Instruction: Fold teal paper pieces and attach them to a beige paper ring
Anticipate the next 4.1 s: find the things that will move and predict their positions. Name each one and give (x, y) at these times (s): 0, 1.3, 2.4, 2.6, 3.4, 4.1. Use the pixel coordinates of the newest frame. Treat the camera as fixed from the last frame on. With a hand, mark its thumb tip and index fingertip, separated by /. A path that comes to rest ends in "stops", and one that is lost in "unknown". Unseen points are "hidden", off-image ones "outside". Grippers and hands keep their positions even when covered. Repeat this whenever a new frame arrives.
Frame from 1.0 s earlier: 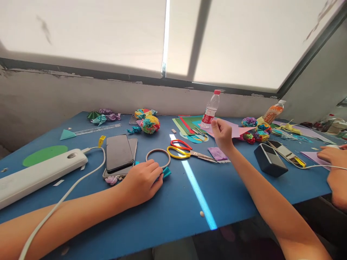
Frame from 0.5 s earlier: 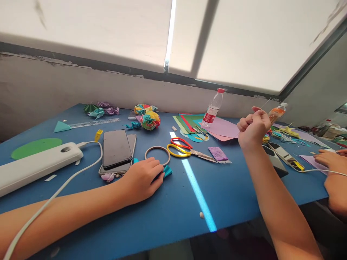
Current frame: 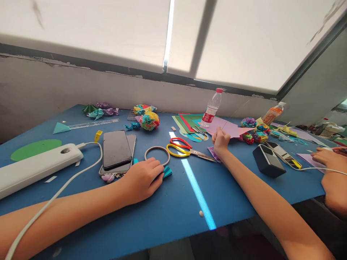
right hand: (219, 121)/(221, 134) (220, 121)/(218, 135) (227, 120)/(222, 137) (229, 119)/(223, 135) (221, 120)/(219, 136) (222, 118)/(220, 135)

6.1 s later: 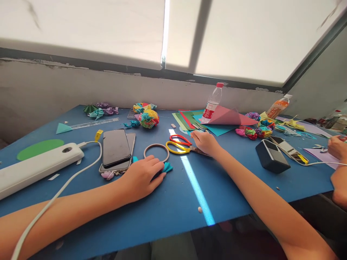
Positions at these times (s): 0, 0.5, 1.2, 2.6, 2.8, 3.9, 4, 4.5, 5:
folded teal paper piece: (168, 168) (169, 168) (169, 165) hidden hidden (161, 163) (161, 163) (159, 160) (159, 160)
thin clear strip: hidden hidden hidden hidden hidden hidden hidden (234, 107) (228, 134)
left hand: (164, 174)/(161, 174) (162, 171)/(163, 173) (161, 169)/(163, 172) (161, 161)/(160, 164) (159, 160)/(160, 165) (159, 163)/(161, 162) (159, 164)/(163, 161) (165, 185)/(168, 183) (165, 183)/(166, 183)
right hand: (192, 135)/(194, 140) (186, 140)/(187, 144) (184, 140)/(181, 141) (162, 167)/(165, 167) (161, 167)/(163, 168) unknown

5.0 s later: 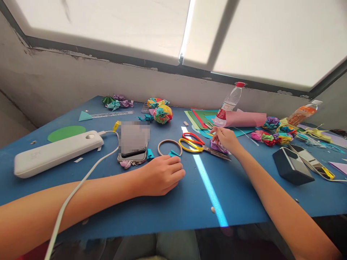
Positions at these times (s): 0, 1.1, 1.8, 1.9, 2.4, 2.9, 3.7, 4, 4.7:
thin clear strip: (247, 136) (252, 159) (237, 155) (235, 155) hidden hidden hidden hidden hidden
left hand: (180, 177)/(180, 178) (179, 177)/(179, 178) (179, 177)/(179, 178) (180, 177)/(179, 179) (178, 178)/(177, 179) (180, 181)/(179, 183) (183, 206)/(184, 203) (184, 203)/(184, 200) (171, 161)/(175, 157)
right hand: (213, 126)/(211, 136) (214, 145)/(218, 148) (225, 122)/(219, 129) (223, 122)/(218, 129) (200, 123)/(203, 123) (198, 128)/(203, 125) (193, 132)/(194, 130) (197, 132)/(198, 131) (196, 133)/(195, 129)

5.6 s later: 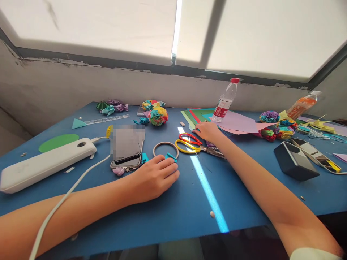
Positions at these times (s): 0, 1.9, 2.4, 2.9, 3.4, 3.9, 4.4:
right hand: (195, 134)/(197, 129) (178, 197)/(175, 200) (178, 191)/(177, 184) (176, 201)/(178, 188) (183, 193)/(184, 189) (180, 195)/(193, 188) (181, 190)/(182, 184)

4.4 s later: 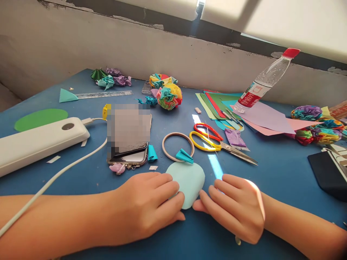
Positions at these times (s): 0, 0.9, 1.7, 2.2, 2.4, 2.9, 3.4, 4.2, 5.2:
left hand: (183, 212)/(175, 208) (174, 179)/(182, 179) (181, 206)/(181, 208) (180, 204)/(176, 204) (180, 205)/(176, 205) (176, 204)/(165, 213) (175, 203)/(161, 213) (175, 199)/(161, 211) (175, 199)/(160, 211)
right hand: (199, 204)/(202, 198) (195, 204)/(189, 191) (193, 203)/(188, 185) (194, 215)/(185, 191) (194, 217)/(184, 191) (194, 216)/(185, 191) (200, 224)/(185, 190) (212, 210)/(194, 197) (199, 177)/(202, 184)

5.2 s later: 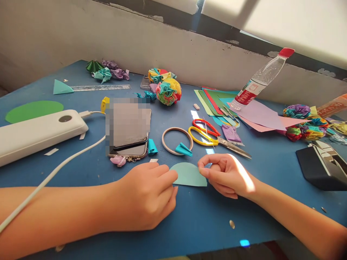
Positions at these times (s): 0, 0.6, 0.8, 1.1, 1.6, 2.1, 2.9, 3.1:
light teal paper circle: (188, 175) (183, 174) (186, 175) (189, 176) (183, 175) (183, 172) (178, 172) (179, 173)
left hand: (175, 188)/(162, 199) (177, 192)/(168, 201) (177, 194)/(168, 201) (177, 193)/(171, 201) (176, 179)/(183, 163) (171, 178)/(177, 182) (174, 208)/(175, 208) (167, 217)/(182, 205)
right hand: (198, 168)/(200, 175) (196, 172)/(187, 178) (204, 172)/(193, 174) (197, 168)/(193, 166) (192, 179)/(185, 164) (194, 188)/(190, 181) (193, 183)/(191, 185) (190, 195)/(187, 186)

